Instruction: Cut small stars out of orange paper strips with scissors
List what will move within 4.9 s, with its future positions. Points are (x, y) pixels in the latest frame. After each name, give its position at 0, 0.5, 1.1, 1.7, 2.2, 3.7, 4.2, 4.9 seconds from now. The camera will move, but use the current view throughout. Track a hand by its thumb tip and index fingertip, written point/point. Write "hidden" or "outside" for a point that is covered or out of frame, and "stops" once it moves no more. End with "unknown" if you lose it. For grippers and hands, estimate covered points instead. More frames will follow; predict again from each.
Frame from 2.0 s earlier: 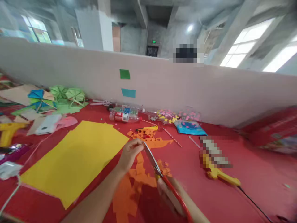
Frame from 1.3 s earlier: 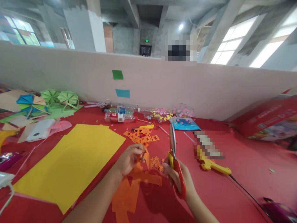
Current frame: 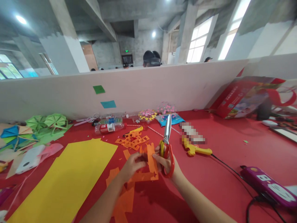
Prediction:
red and yellow scissors: (167, 146) (156, 157) (151, 170) (150, 169) (149, 168) (149, 168) (150, 169) (148, 170)
orange paper strip: (152, 159) (135, 152) (127, 149) (127, 148) (127, 147) (129, 147) stops
left hand: (148, 161)/(149, 159) (133, 148)/(132, 151) (124, 144)/(124, 145) (125, 144)/(123, 145) (125, 144)/(124, 143) (126, 145)/(126, 143) (127, 147)/(129, 151) (129, 147)/(130, 154)
right hand: (152, 153)/(156, 151) (147, 161)/(155, 166) (142, 176)/(156, 177) (140, 173)/(151, 180) (141, 169)/(151, 180) (141, 169)/(151, 178) (143, 168)/(151, 181) (142, 168)/(147, 183)

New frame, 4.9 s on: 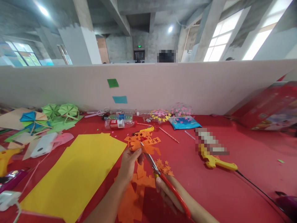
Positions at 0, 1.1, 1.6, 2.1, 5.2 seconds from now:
orange paper strip: (142, 147) (136, 152) stops
left hand: (141, 148)/(142, 156) (133, 144)/(132, 148) (135, 143)/(133, 149) (135, 143)/(133, 149) (136, 144)/(133, 152)

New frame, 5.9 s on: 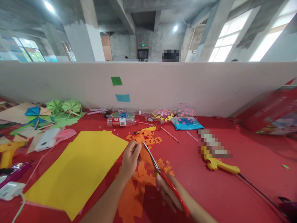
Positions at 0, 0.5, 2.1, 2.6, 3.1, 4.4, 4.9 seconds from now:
orange paper strip: (143, 152) (143, 152) (143, 143) (137, 146) (134, 149) (130, 154) (129, 155)
left hand: (142, 144)/(137, 153) (142, 144)/(136, 153) (144, 149)/(143, 148) (139, 144)/(135, 149) (138, 144)/(136, 149) (137, 148)/(136, 150) (137, 149)/(136, 152)
right hand: (157, 173)/(159, 190) (156, 173)/(161, 189) (159, 170)/(165, 187) (155, 172)/(164, 186) (154, 177)/(162, 188) (157, 177)/(163, 192) (158, 176)/(165, 191)

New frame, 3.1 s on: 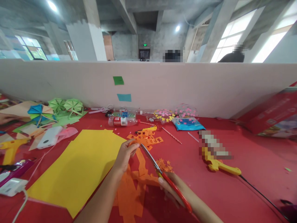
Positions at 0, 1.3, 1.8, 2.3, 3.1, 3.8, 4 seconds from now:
orange paper strip: (135, 149) (131, 153) (130, 154) (130, 155) stops
left hand: (139, 143)/(137, 148) (138, 148)/(137, 149) (139, 148)/(137, 151) (139, 151)/(136, 151) (138, 150)/(135, 152) (138, 145)/(137, 152) (139, 145)/(139, 151)
right hand: (155, 176)/(163, 188) (159, 177)/(164, 192) (159, 176)/(166, 191) (158, 177)/(168, 191) (157, 177)/(168, 191) (157, 175)/(168, 189) (158, 173)/(167, 188)

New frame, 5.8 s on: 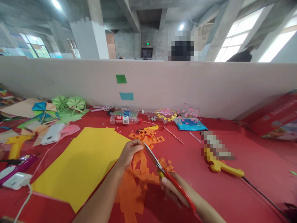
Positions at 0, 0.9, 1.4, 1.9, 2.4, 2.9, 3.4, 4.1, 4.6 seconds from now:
red and yellow scissors: (166, 175) (166, 174) (167, 172) (166, 173) (166, 173) (166, 173) (174, 169) (166, 173) (166, 175)
orange paper strip: (137, 156) (135, 157) (137, 147) (136, 143) (137, 143) (138, 144) (147, 136) (139, 136) (138, 136)
left hand: (144, 146)/(141, 150) (143, 147)/(139, 150) (142, 142)/(140, 145) (141, 141)/(140, 144) (142, 143)/(140, 146) (143, 145)/(141, 148) (142, 144)/(140, 148) (142, 142)/(141, 148) (139, 143)/(137, 149)

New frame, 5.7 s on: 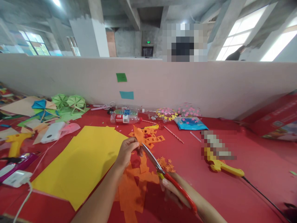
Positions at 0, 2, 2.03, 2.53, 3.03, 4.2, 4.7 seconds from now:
left hand: (139, 143)/(137, 148) (139, 143)/(138, 148) (139, 143)/(138, 148) (143, 144)/(143, 150) (145, 144)/(146, 150) (142, 143)/(141, 148) (140, 143)/(139, 148)
right hand: (162, 178)/(165, 191) (159, 174)/(167, 189) (159, 174)/(167, 189) (161, 175)/(164, 188) (161, 174)/(162, 188) (158, 172)/(165, 187) (158, 175)/(163, 188)

